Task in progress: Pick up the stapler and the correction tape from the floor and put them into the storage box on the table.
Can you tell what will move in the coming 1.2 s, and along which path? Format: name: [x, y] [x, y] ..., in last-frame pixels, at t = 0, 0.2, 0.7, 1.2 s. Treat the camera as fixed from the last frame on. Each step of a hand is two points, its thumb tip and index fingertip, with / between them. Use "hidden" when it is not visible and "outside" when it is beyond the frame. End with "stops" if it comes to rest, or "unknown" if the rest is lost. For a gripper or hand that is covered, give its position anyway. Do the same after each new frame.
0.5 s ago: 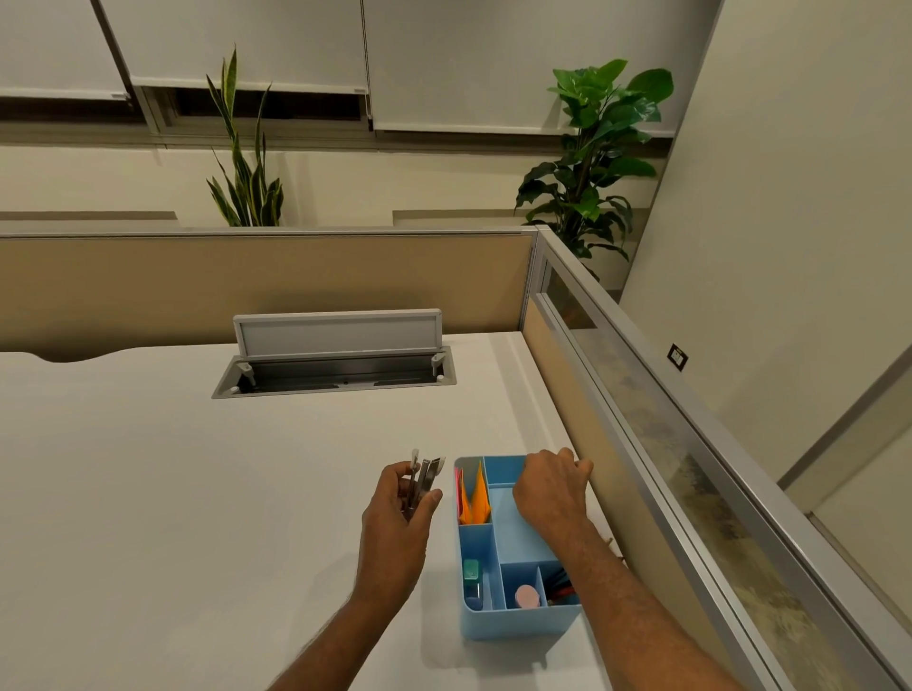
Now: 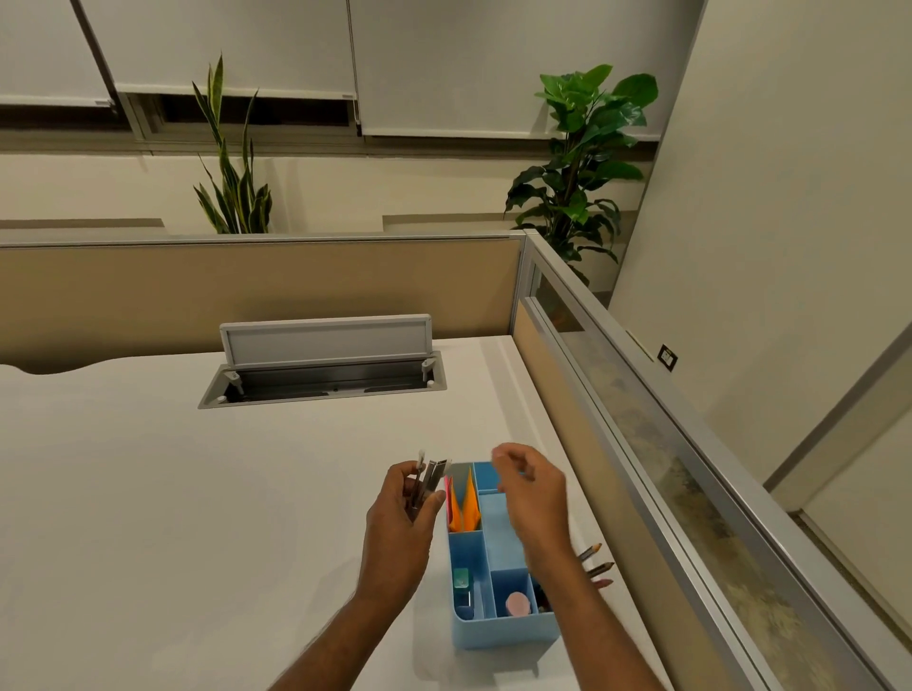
small metal stapler: [425, 482] [452, 477] [501, 446] [492, 471]
left hand: [443, 490]/[429, 471] [463, 490]/[458, 467] [462, 483]/[440, 444] [428, 480]/[410, 438]
right hand: [492, 455]/[490, 453] [465, 482]/[467, 467] [509, 447]/[510, 439] [498, 471]/[496, 456]

